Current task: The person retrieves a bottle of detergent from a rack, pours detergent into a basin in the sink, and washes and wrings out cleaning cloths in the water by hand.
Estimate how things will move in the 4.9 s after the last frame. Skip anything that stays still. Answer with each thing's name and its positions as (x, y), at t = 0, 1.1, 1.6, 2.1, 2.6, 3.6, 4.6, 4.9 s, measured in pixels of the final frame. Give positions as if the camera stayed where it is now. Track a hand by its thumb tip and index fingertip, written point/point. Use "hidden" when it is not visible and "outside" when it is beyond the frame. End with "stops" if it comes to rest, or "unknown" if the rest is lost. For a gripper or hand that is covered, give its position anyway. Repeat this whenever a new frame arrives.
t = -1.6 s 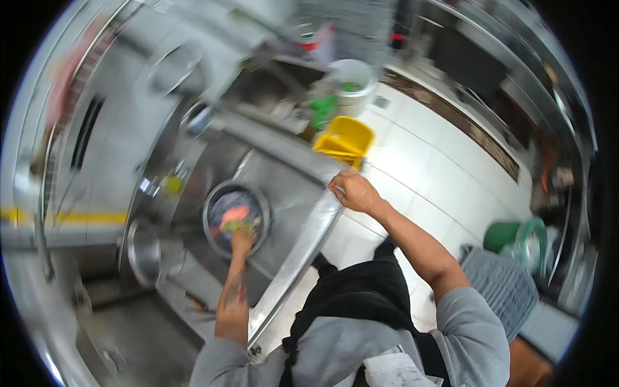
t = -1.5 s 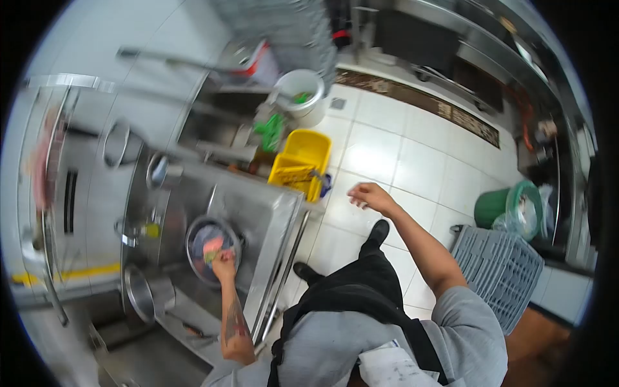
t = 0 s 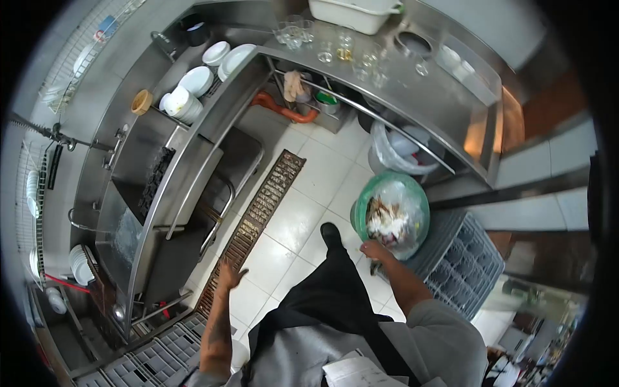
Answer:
left hand: (247, 273)/(237, 258) (246, 349)/(249, 349) (232, 354)/(236, 356) (226, 352)/(232, 354) (196, 355)/(199, 356) (140, 341)/(142, 337) (98, 319)/(98, 321) (96, 316)/(97, 320)
right hand: (360, 253)/(363, 252) (223, 268)/(225, 262) (166, 300)/(164, 299) (127, 314)/(118, 310) (131, 305)/(124, 304) (131, 306)/(126, 304) (129, 306)/(126, 304) (124, 304)/(121, 301)

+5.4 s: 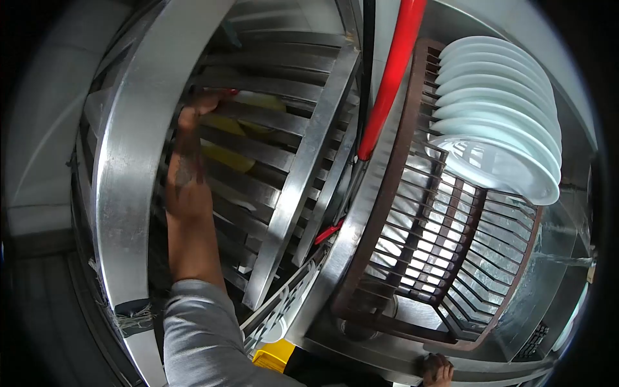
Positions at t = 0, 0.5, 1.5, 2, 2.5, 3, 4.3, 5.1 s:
yellow detergent jug: (253, 111) (253, 111) (253, 111) (253, 111) (253, 111) (253, 111) (307, 264) outside
left hand: (231, 89)/(226, 80) (234, 84)/(226, 76) (275, 99)/(269, 86) (276, 106)/(267, 101) (302, 268)/(294, 244) (303, 198)/(302, 190) (294, 258)/(299, 255) outside
right hand: (406, 384)/(428, 360) (425, 381)/(427, 362) (424, 380)/(427, 360) (418, 380)/(425, 363) (418, 379)/(421, 369) (417, 379)/(421, 365) (409, 378)/(416, 372) outside

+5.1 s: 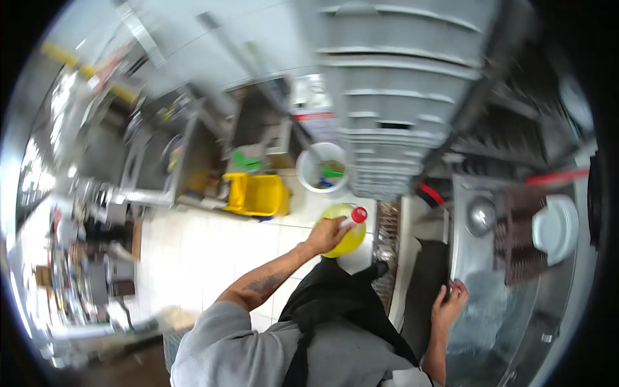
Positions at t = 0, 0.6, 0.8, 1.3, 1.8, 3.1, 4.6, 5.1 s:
yellow detergent jug: (341, 230) (190, 286) (160, 281) (120, 217) (116, 167) (121, 167) (123, 173) (110, 169)
red bottle cap: (359, 215) (182, 263) (149, 260) hidden hidden (113, 156) hidden hidden
left hand: (351, 227)/(346, 223) (191, 276)/(194, 275) (157, 268)/(159, 269) (118, 207)/(120, 210) (109, 158)/(111, 162) (118, 160)/(119, 162) (130, 152)/(129, 155) (108, 155)/(108, 159)
right hand: (442, 285)/(449, 281) (178, 263)/(191, 261) (147, 259)/(156, 257) (112, 204)/(114, 201) (101, 155)/(110, 152) (112, 157)/(116, 153) (122, 182)/(125, 184) (128, 181)/(132, 181)

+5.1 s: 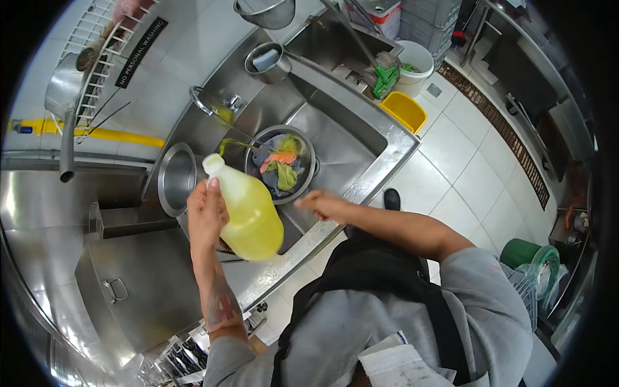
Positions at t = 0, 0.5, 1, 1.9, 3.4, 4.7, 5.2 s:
yellow detergent jug: (248, 213) (419, 121) (530, 123) (526, 64) (462, 66) stops
red bottle cap: hidden (499, 74) (495, 139) (492, 155) (492, 155) hidden hidden
left hand: (215, 178)/(220, 193) (469, 78)/(463, 92) (563, 114)/(558, 109) (544, 61)/(538, 57) (480, 73)/(478, 74) (512, 130)/(515, 132) (509, 127)/(511, 127)
right hand: (299, 211)/(302, 209) (500, 75)/(489, 58) (569, 103)/(570, 106) (571, 98)/(572, 102) (532, 142)/(532, 144) (520, 123)/(520, 123) (517, 120)/(518, 119)

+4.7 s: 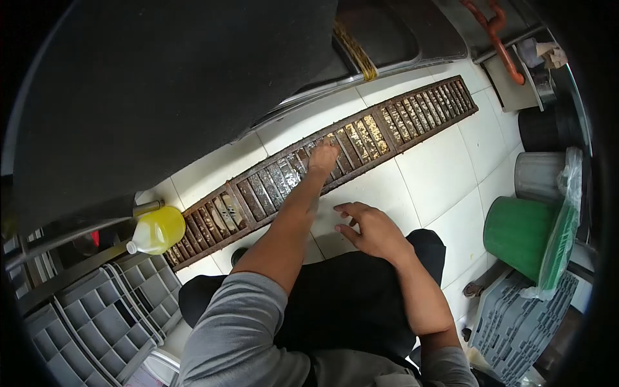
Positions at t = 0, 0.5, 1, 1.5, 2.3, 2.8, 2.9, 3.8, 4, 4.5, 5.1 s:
red bottle cap: hidden hidden (243, 206) (130, 245) (125, 255) stops
left hand: (329, 154)/(335, 144) (319, 162)/(320, 153) (235, 218)/(239, 205) (131, 247)/(125, 248) outside outside outside outside outside outside unknown
right hand: (342, 226)/(340, 209) (325, 217)/(322, 200) (328, 216)/(325, 199) (313, 208)/(307, 192) outside outside unknown

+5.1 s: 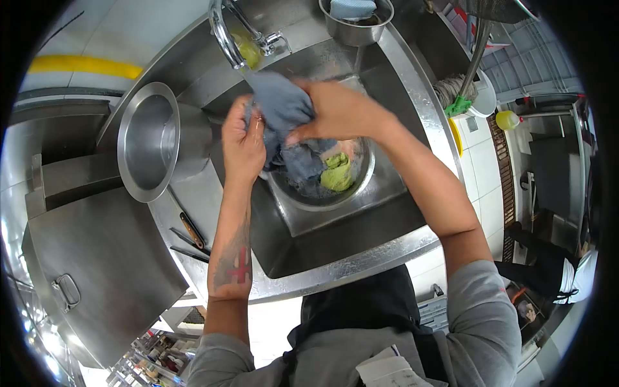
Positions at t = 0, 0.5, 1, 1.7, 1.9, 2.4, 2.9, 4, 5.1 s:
blue-grey cloth: (285, 121) (284, 120) (293, 140) (266, 136) (285, 130) (292, 146) (281, 136) (279, 141) hidden
wide-rimmed steel pot: (160, 141) (160, 141) (160, 141) (160, 141) (160, 141) (160, 141) (160, 141) (160, 141) (304, 131)
left hand: (258, 105)/(261, 105) (275, 117)/(290, 111) (261, 124)/(271, 120) (250, 113)/(262, 107) (244, 129)/(260, 123) (291, 139)/(285, 138) (241, 129)/(251, 117) (279, 117)/(296, 114) (252, 155)/(251, 146)
right hand: (298, 133)/(293, 90) (291, 117)/(293, 108) (329, 109)/(331, 104) (302, 130)/(301, 120) (319, 101)/(314, 102) (281, 115)/(290, 114) (307, 112)/(304, 107) (269, 140)/(272, 132) (265, 90)/(263, 94)

